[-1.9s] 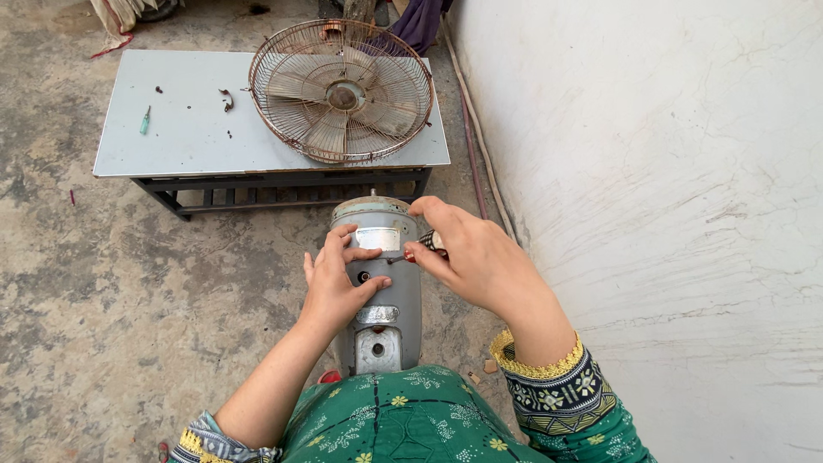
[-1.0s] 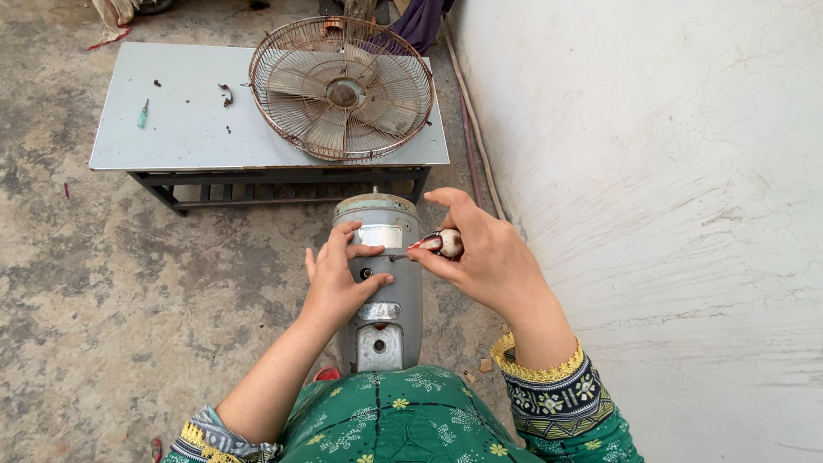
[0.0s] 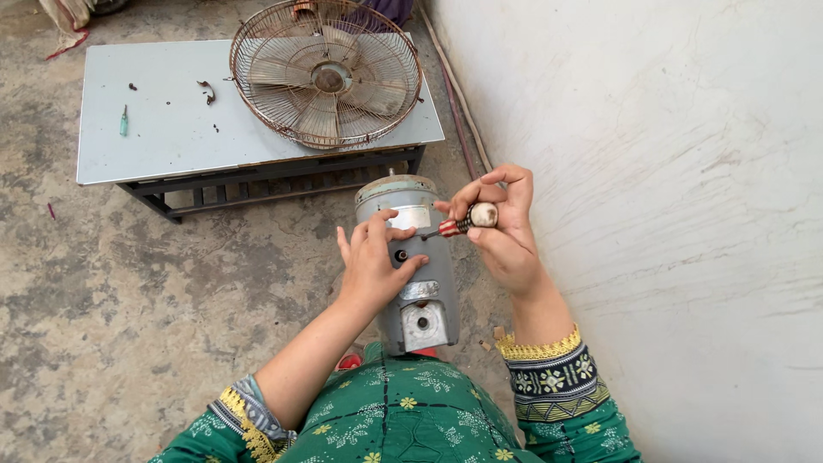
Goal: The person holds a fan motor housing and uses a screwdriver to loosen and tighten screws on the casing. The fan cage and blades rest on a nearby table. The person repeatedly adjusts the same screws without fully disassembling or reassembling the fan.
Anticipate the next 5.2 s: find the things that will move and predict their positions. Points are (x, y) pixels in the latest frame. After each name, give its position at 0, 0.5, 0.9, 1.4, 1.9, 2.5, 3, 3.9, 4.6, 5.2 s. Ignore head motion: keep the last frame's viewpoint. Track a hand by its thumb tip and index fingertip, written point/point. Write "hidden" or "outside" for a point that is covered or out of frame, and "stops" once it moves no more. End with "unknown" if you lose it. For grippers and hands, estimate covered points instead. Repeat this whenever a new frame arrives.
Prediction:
red, black and white handled screwdriver: (460, 225) (454, 217) (467, 222) (481, 230) (476, 222) (457, 245) (458, 232) (458, 241) (459, 230) (455, 225)
right hand: (466, 227)/(487, 180) (444, 207)/(453, 167) (446, 210)/(472, 155) (486, 242)/(480, 167) (460, 214)/(483, 159) (457, 264)/(450, 220) (439, 233)/(468, 186) (457, 261)/(442, 200) (456, 235)/(454, 193) (449, 234)/(454, 176)

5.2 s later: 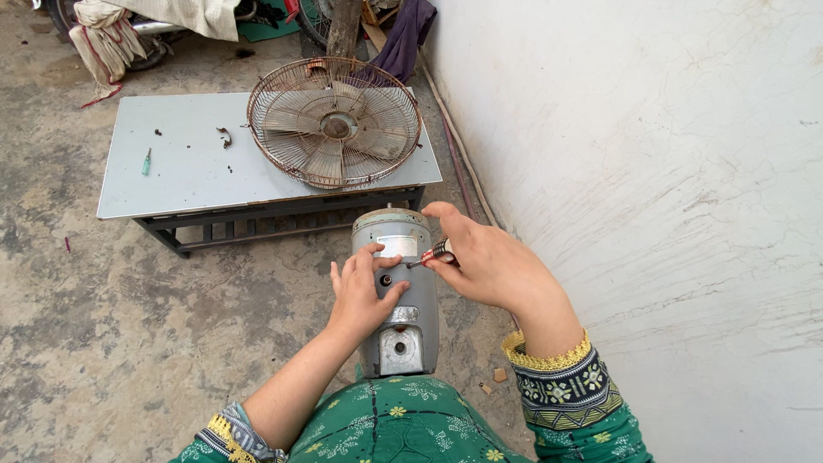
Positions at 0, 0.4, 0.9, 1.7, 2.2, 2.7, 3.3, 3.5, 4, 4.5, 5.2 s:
red, black and white handled screwdriver: (436, 255) (435, 253) (436, 252) (437, 256) (441, 257) (444, 258) (454, 254) (468, 254) (472, 253) (464, 251) (462, 252)
right hand: (430, 263)/(435, 209) (429, 258)/(439, 204) (423, 263)/(438, 208) (437, 263)/(434, 218) (440, 266)/(454, 224) (441, 267)/(457, 224) (465, 227)/(498, 207) (490, 221)/(519, 215) (494, 227)/(522, 215) (484, 220)/(518, 199) (484, 219)/(518, 202)

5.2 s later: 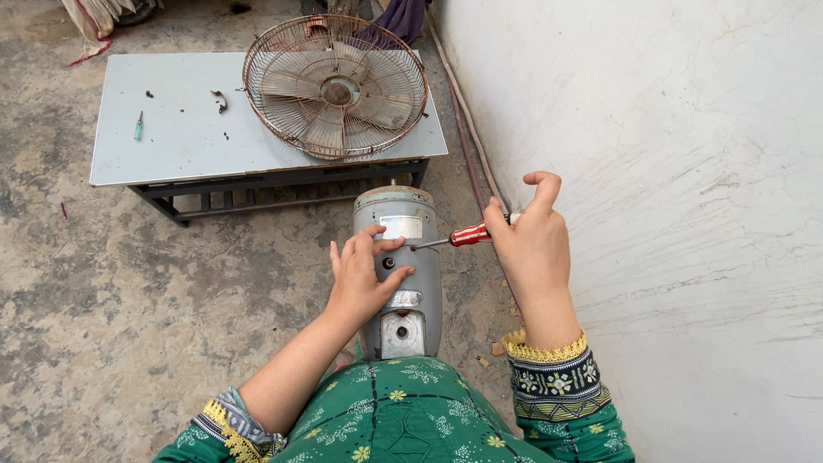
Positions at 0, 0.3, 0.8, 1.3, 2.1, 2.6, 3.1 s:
red, black and white handled screwdriver: (469, 234) (464, 235) (458, 235) (441, 232) stops
left hand: (409, 272)/(386, 233) (409, 272)/(385, 234) (409, 271)/(385, 233) (407, 275)/(379, 227) (416, 307)/(369, 222) stops
right hand: (494, 201)/(530, 183) (480, 202)/(530, 174) (466, 247)/(479, 188) (419, 233)/(458, 171) (431, 245)/(453, 163) (431, 260)/(453, 155) (426, 250)/(444, 157)

